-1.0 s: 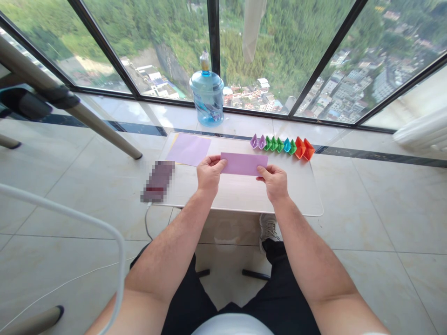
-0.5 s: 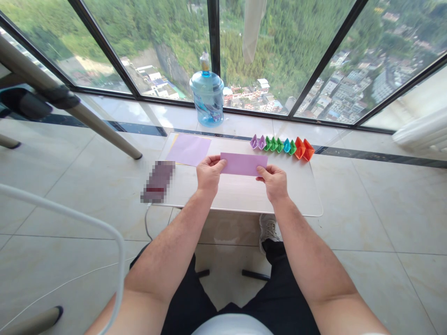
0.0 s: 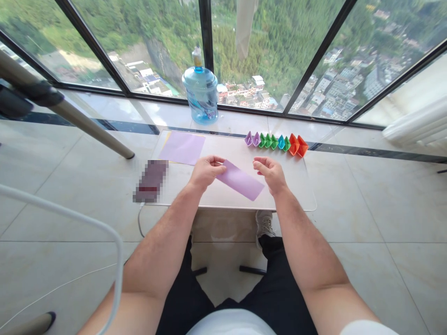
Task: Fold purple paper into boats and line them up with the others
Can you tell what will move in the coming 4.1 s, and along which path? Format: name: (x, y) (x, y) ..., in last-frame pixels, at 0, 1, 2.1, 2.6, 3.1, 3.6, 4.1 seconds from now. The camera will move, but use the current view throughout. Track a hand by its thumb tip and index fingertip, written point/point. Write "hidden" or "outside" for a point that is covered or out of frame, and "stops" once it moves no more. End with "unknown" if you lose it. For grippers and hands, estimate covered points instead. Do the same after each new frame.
folded purple paper: (240, 181) (244, 185) (242, 183) (244, 181) (246, 176) (250, 174) (255, 173)
left hand: (229, 168)/(226, 162) (235, 165)/(231, 164) (239, 163)/(233, 169) (243, 168)/(235, 175) (246, 173)/(237, 179) (247, 180)/(240, 181) (246, 187)/(242, 185)
right hand: (253, 163)/(254, 160) (248, 162)/(249, 167) (251, 160)/(252, 166) (254, 159)/(255, 165) (260, 157)/(260, 162) (264, 155)/(264, 160) (269, 154)/(269, 159)

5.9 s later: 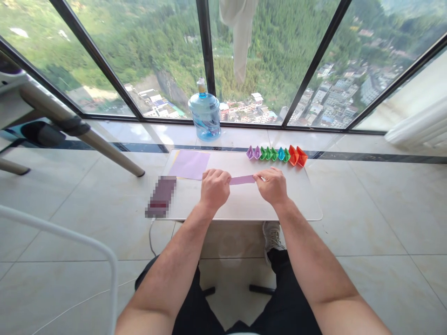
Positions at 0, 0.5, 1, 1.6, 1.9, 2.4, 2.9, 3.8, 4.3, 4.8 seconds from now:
folded purple paper: (242, 180) (241, 187) (240, 188) (244, 196) (241, 197) (242, 194) stops
left hand: (226, 178)/(229, 182) (236, 183)/(237, 187) (234, 181)/(233, 187) (240, 192)/(241, 194) (238, 192)/(238, 197) (234, 187)/(236, 184) (238, 193)/(243, 190) (238, 193)/(243, 189) (244, 197)/(245, 190) (243, 197)/(245, 189)
right hand: (256, 175)/(255, 180) (245, 183)/(245, 189) (246, 183)/(247, 189) (247, 189)/(247, 195) (244, 191)/(246, 198) (250, 185)/(251, 188) (249, 188)/(248, 186) (249, 196)/(242, 194) stops

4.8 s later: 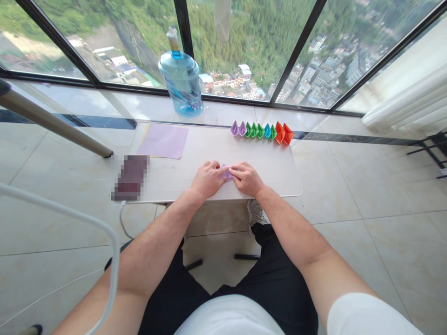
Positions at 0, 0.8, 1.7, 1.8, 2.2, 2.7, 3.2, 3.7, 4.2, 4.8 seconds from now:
right hand: (232, 175)/(225, 172) (233, 175)/(226, 173) (232, 176)/(226, 175) (232, 175)/(226, 175) (232, 175)/(226, 175) (233, 175)/(227, 174) (234, 175)/(227, 173) (243, 177)/(238, 174) (243, 176)/(238, 171) (233, 183)/(231, 182)

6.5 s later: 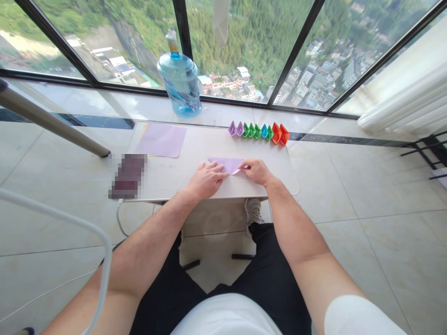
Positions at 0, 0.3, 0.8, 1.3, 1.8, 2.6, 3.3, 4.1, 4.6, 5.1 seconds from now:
right hand: (243, 170)/(238, 169) (240, 165)/(238, 166) (234, 161)/(235, 163) (233, 159)/(234, 161) (232, 160)/(233, 162) (233, 161)/(233, 162) (233, 160)/(234, 161) (234, 165)/(240, 159) (247, 159)/(249, 158) (235, 165)/(235, 165)

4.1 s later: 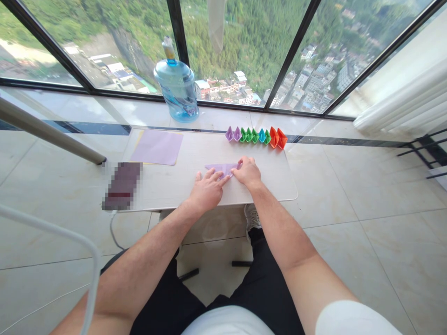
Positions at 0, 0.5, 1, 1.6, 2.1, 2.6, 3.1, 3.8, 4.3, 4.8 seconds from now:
left hand: (219, 188)/(230, 176) (220, 187)/(230, 176) (220, 187)/(230, 177) (223, 186)/(229, 180) (218, 176)/(218, 164) (217, 178)/(216, 172) (217, 179)/(218, 171) (216, 178)/(217, 172) (214, 176)/(217, 170) (217, 168)/(215, 164)
right hand: (232, 170)/(238, 164) (245, 164)/(248, 163) (233, 171)/(233, 170) (235, 169)/(235, 169) (229, 173)/(227, 165) (227, 175)/(225, 169) (227, 175)/(224, 171) (228, 174)/(226, 171) (229, 173)/(225, 172) (225, 168)/(223, 161)

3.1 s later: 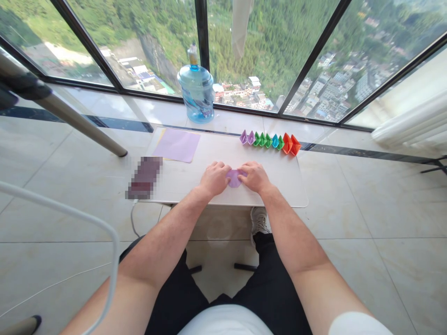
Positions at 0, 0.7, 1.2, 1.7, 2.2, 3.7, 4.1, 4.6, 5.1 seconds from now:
folded purple paper: (234, 177) (234, 177) (234, 177) (232, 169) (231, 165) (232, 169) (233, 170) (234, 172) (233, 180)
left hand: (229, 179)/(231, 172) (229, 178)/(229, 172) (227, 176)/(230, 171) (231, 168)/(229, 164) (227, 164)/(218, 147) (226, 168)/(230, 157) (226, 171)/(233, 164) (226, 172)/(233, 166) (226, 178)/(226, 177)
right hand: (239, 176)/(236, 173) (240, 176)/(238, 173) (241, 175)/(237, 173) (238, 169)/(237, 163) (240, 167)/(239, 159) (239, 169)/(236, 164) (239, 169)/(234, 165) (239, 168)/(235, 166) (237, 173)/(233, 173)

